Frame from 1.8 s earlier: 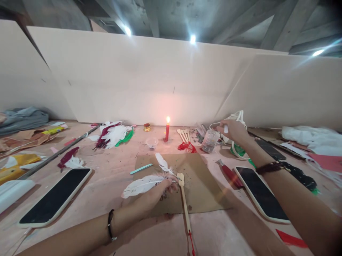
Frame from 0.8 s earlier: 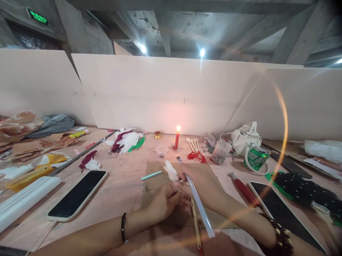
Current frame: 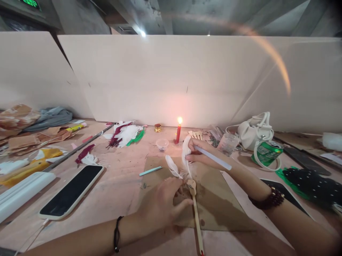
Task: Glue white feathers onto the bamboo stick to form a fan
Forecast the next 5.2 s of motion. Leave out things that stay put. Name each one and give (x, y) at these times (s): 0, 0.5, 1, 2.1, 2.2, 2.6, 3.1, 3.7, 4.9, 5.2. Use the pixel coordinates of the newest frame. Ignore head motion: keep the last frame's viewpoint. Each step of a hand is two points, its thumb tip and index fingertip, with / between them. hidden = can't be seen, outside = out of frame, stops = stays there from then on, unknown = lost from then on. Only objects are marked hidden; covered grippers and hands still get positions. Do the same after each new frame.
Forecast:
translucent hot glue stick: (212, 156) (203, 162) (202, 164) (195, 169) (195, 168) (192, 167) (192, 165) (194, 165) stops
large white feathers: (186, 153) (184, 159) (183, 160) (178, 162) stops
left hand: (191, 200)/(186, 193) (201, 224)/(200, 196) (203, 223)/(200, 196) (199, 225)/(200, 188) (200, 224)/(200, 188) (201, 225)/(200, 190) stops
right hand: (186, 159)/(195, 152) (185, 165)/(191, 159) (184, 166)/(190, 160) (184, 169)/(186, 162) (184, 169)/(186, 162) (183, 165)/(186, 160) (187, 163)/(190, 159) (186, 173)/(188, 164) (185, 163)/(188, 158) (183, 160)/(188, 157)

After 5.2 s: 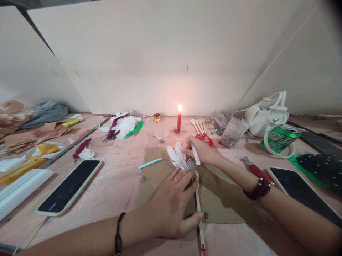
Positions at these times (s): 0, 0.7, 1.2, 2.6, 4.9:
translucent hot glue stick: (195, 153) (221, 175) (215, 167) (201, 111) (247, 197)
large white feathers: (180, 154) (179, 165) (173, 184) (174, 186) (172, 217)
left hand: (203, 219)/(204, 183) (165, 152)/(181, 162) (179, 167)/(174, 178) (182, 176)/(183, 185) (189, 189)/(190, 193)
right hand: (184, 151)/(189, 147) (185, 162)/(192, 154) (180, 154)/(194, 150) (188, 107)/(188, 109) (196, 182)/(210, 185)

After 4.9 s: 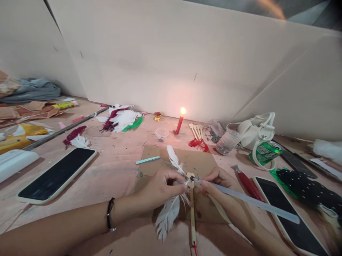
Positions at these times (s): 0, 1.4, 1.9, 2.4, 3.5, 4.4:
translucent hot glue stick: (243, 198) (229, 216) (230, 216) (230, 217) (249, 202) (246, 184)
large white feathers: (168, 213) (161, 207) (160, 206) (159, 204) (158, 206) (184, 181)
left hand: (188, 188)/(186, 192) (185, 186)/(186, 186) (184, 186)/(186, 187) (183, 186)/(183, 187) (183, 189)/(184, 190) (202, 237)/(199, 223)
right hand: (198, 182)/(208, 186) (200, 179)/(199, 170) unknown

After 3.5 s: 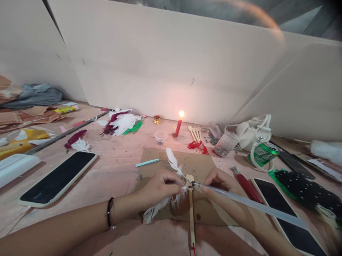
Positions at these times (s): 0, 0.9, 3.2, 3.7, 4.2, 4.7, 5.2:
translucent hot glue stick: (246, 202) (242, 185) hidden (197, 157) (195, 159) (193, 158) (192, 158)
large white feathers: (158, 208) (182, 182) (181, 156) (179, 156) stops
left hand: (182, 191)/(184, 192) (200, 236)/(197, 223) (200, 224)/(196, 196) (201, 224)/(195, 191) (199, 224)/(196, 192) stops
right hand: (201, 184)/(210, 189) (198, 184)/(199, 186) unknown

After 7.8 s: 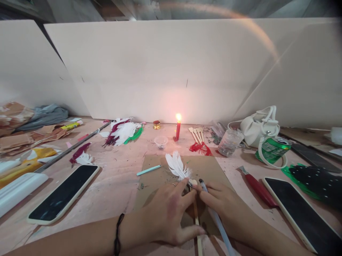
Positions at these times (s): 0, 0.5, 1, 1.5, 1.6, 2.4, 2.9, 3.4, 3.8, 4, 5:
translucent hot glue stick: (216, 217) (218, 223) (219, 226) (220, 228) (220, 227) (223, 226) (226, 223) (225, 223) stops
left hand: (207, 241)/(199, 193) (206, 237)/(199, 191) (204, 232)/(198, 192) (203, 227)/(196, 191) (201, 223)/(197, 189) (200, 219)/(197, 190) (201, 218)/(196, 192) (199, 218)/(199, 190) (199, 218)/(198, 191) (199, 217)/(197, 193) (200, 222)/(198, 191)
right hand: (201, 209)/(200, 206) (196, 219)/(203, 211) (200, 207)/(205, 214) (199, 208)/(202, 210) (201, 205)/(204, 209) (206, 200)/(195, 195) (210, 195)/(197, 187) (208, 195)/(198, 190) (208, 194)/(203, 197) (207, 194)/(201, 195) (207, 194)/(200, 193)

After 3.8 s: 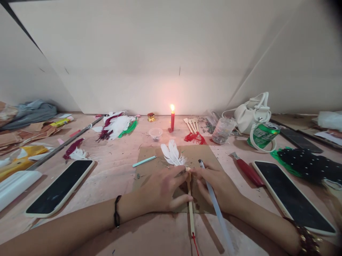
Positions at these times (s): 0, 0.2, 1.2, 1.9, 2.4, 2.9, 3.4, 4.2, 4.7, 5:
translucent hot glue stick: (215, 203) (215, 202) (215, 202) (210, 210) (209, 209) (208, 209) (213, 205) stops
left hand: (192, 201)/(191, 178) (192, 200)/(190, 180) (192, 205)/(191, 178) (193, 207)/(187, 180) (193, 208)/(188, 178) (193, 208)/(191, 176) (193, 208)/(191, 176) (191, 203)/(190, 183) (191, 203)/(190, 185) (191, 203)/(189, 186)
right hand: (200, 180)/(196, 183) (200, 180)/(194, 181) (200, 180)/(193, 180) (194, 193)/(193, 189) (195, 196)/(191, 187) (195, 195)/(190, 189) (199, 187)/(186, 174) (192, 193)/(184, 173) (192, 194)/(186, 176) (194, 192)/(186, 173)

